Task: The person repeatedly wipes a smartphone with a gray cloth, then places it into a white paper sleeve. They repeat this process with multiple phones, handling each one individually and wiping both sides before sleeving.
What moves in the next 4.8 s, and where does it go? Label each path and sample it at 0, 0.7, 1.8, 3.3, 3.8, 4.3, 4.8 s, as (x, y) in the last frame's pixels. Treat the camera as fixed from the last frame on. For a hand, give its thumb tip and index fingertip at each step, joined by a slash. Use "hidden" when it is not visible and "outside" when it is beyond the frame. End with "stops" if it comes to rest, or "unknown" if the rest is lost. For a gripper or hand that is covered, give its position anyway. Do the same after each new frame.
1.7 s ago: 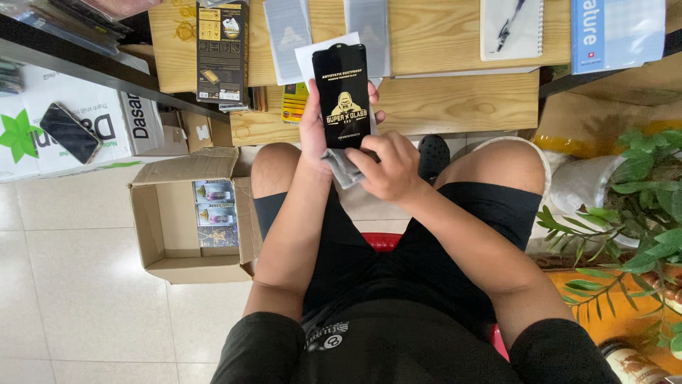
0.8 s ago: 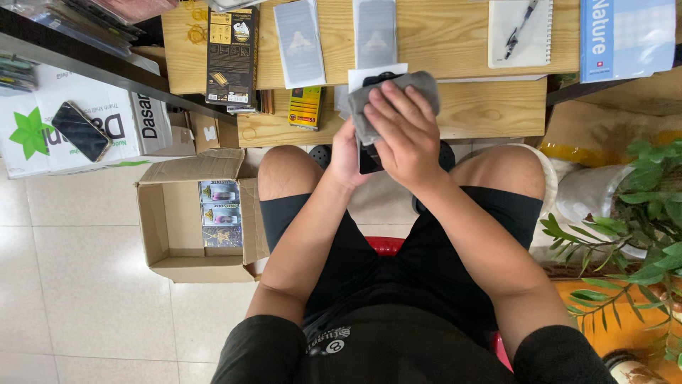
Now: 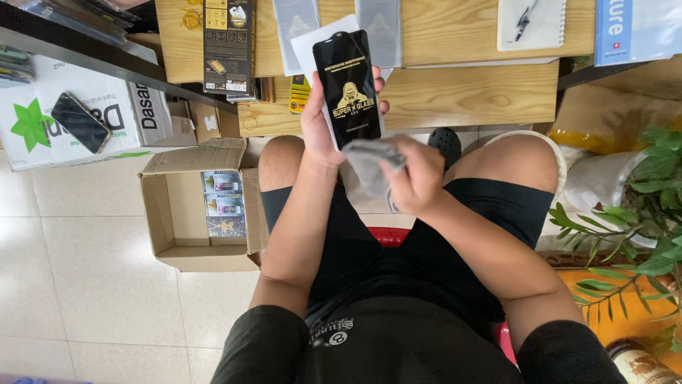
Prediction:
gray cloth: (371, 166) (380, 111) (411, 70) (353, 132) (409, 138) (448, 87) (452, 81)
black glass screen protector: (347, 92) (378, 80) (381, 109) (362, 88) (342, 85) (360, 93) (370, 104)
white paper sleeve: (307, 59) (353, 80) (356, 83) (331, 61) (301, 52) (322, 59) (335, 59)
left hand: (316, 74)/(362, 54) (361, 94)/(389, 90) (360, 98)/(371, 80) (335, 79)/(382, 73) (307, 68)/(360, 51) (326, 73)/(382, 60) (333, 81)/(397, 74)
right hand: (388, 154)/(380, 148) (373, 105)/(390, 105) (413, 63)/(424, 61) (369, 122)/(357, 118) (408, 130)/(416, 126) (479, 61)/(466, 57) (483, 51)/(468, 58)

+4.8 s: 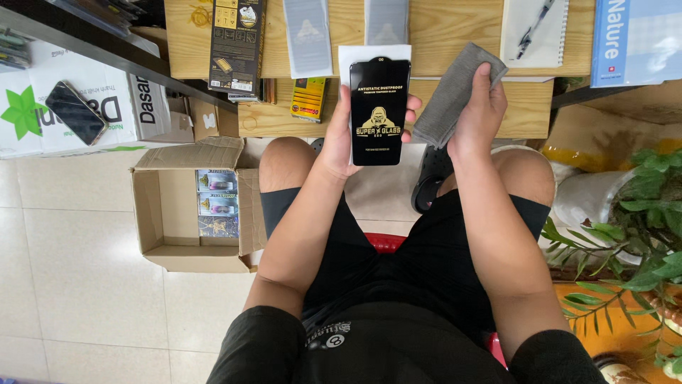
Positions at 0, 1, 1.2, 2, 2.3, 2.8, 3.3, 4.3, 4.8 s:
gray cloth: (456, 94) (455, 87) (453, 82) (456, 37) (469, 34) stops
black glass screen protector: (378, 112) (384, 140) (383, 140) (382, 128) (385, 125) (404, 147) (439, 115) (447, 118) (446, 116)
white paper sleeve: (346, 66) (368, 74) (369, 73) (369, 66) (374, 63) (399, 94) (398, 120) (393, 113) (393, 114)
left hand: (343, 87)/(405, 84) (337, 113)/(417, 111) (336, 102)/(422, 117) (347, 96)/(410, 99) (352, 92)/(412, 93) (396, 107)/(427, 123) (389, 99)/(394, 107) (390, 101)/(401, 116) (392, 102)/(402, 111)
right hand: (488, 68)/(473, 73) (485, 66)/(466, 73) (463, 79)/(466, 68) (452, 39)/(463, 16) (470, 44)/(470, 67) (437, 109)/(424, 65) (482, 57)/(451, 62) (507, 57)/(453, 46) (492, 52)/(451, 64)

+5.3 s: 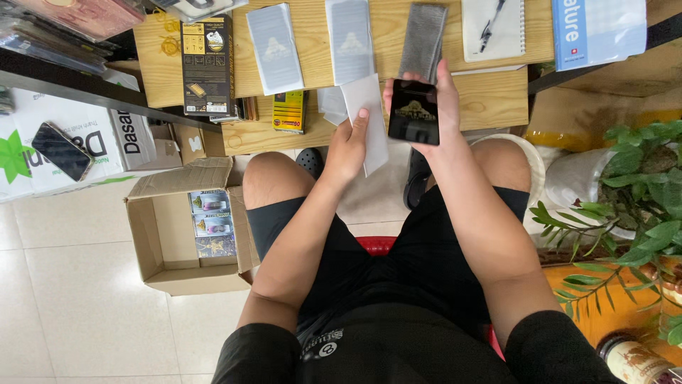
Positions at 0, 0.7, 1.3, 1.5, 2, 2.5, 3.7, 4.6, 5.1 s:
black glass screen protector: (415, 111) (406, 131) (432, 105) (455, 94) (449, 106) (412, 94) (338, 101) (358, 92) (361, 89)
white paper sleeve: (368, 122) (364, 116) (372, 119) (374, 124) (387, 161) (390, 154) (338, 100) (358, 92) (361, 89)
left hand: (363, 109)/(376, 118) (367, 106)/(378, 134) (369, 113)/(369, 128) (374, 121)/(342, 137) (394, 160)/(360, 155) (393, 142)/(395, 146) (327, 88)/(322, 83) (342, 95)/(328, 95) (329, 98)/(325, 91)
right hand: (444, 59)/(407, 79) (444, 103)/(394, 93) (495, 47)/(438, 50) (530, 42)/(472, 34) (507, 45)/(447, 54) (450, 49)/(420, 58) (359, 129)/(363, 127) (377, 92)/(396, 80) (390, 88)/(400, 81)

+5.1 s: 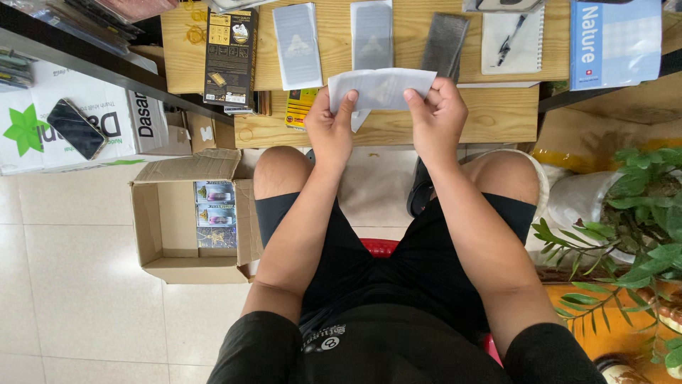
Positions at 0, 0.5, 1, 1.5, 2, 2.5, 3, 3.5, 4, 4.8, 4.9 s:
black glass screen protector: (382, 89) (381, 96) (385, 101) (384, 90) (388, 70) (370, 38) stops
white paper sleeve: (382, 89) (381, 96) (385, 101) (384, 90) (387, 70) (369, 38) stops
black glass screen protector: (297, 46) (297, 46) (297, 46) (297, 46) (297, 46) (297, 46) (297, 46) (297, 46) (299, 49) (335, 61) (353, 67)
white paper sleeve: (297, 46) (297, 46) (297, 46) (297, 46) (297, 46) (297, 46) (297, 46) (297, 46) (299, 49) (335, 61) (353, 67)
left hand: (349, 95)/(345, 89) (349, 94)/(353, 82) (376, 103)/(350, 94) (357, 95)/(347, 88) (341, 91)/(327, 75) (360, 102)/(354, 90) (330, 95)/(319, 89) (299, 78)/(295, 92) (299, 84)/(294, 93) (330, 103)/(324, 103) (350, 110)/(342, 106)
right hand: (409, 91)/(419, 85) (393, 101)/(401, 94) (388, 105)/(412, 96) (411, 92)/(416, 90) (405, 86)/(403, 75) (371, 78)/(375, 57) (365, 84)/(371, 69) (382, 90)/(384, 90) (377, 97)/(378, 98) (368, 96)/(366, 90) (365, 103)/(364, 95)

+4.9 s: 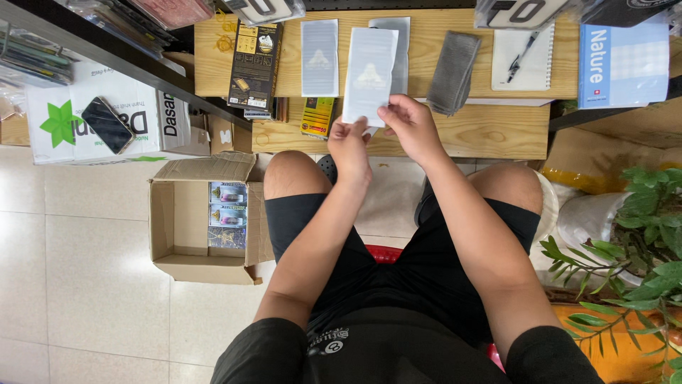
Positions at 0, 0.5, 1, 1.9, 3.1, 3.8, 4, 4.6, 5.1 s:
black glass screen protector: (370, 77) (363, 108) (364, 105) (421, 140) (419, 146) (393, 134) (381, 127) (373, 126) (387, 137)
white paper sleeve: (370, 77) (363, 108) (364, 111) (415, 156) (398, 206) (382, 181) (372, 176) (358, 175) (372, 180)
left hand: (365, 118)/(357, 114) (332, 74)/(389, 88) (337, 84)/(397, 101) (406, 125)/(436, 154) (392, 136)/(440, 148) (376, 109)/(415, 120) (359, 106)/(398, 112) (350, 98)/(390, 103) (377, 112)/(404, 106)
right hand: (379, 111)/(379, 104) (382, 136)/(378, 138) (374, 147)/(374, 138) (432, 114)/(436, 119) (458, 83)/(417, 95) (419, 125)/(406, 82) (398, 149)/(380, 103) (380, 183)/(357, 140) (381, 156)/(373, 103)

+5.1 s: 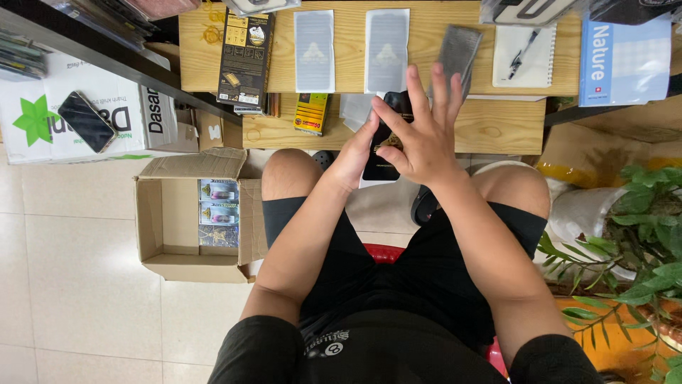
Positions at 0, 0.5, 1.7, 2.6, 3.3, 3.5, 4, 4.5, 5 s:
black glass screen protector: (388, 137) (385, 132) (350, 108) (383, 128) (347, 104) (330, 93) (341, 99) (351, 103) (339, 100)
white paper sleeve: (373, 182) (369, 181) (342, 163) (373, 181) (356, 159) (344, 145) (350, 149) (338, 133) (349, 149)
left hand: (376, 110)/(404, 102) (365, 108)/(405, 114) (320, 86)/(369, 82) (357, 103)/(403, 107) (317, 83)/(366, 77) (299, 77)/(337, 52) (308, 81)/(314, 53) (321, 82)/(330, 56) (306, 79)/(320, 52)
right hand: (382, 156)/(373, 100) (404, 135)/(411, 76) (351, 200)/(336, 160) (415, 128)/(412, 78) (390, 162)/(371, 119) (386, 171)/(364, 133) (365, 187)/(350, 147) (370, 197)/(350, 156) (389, 178)/(372, 136)

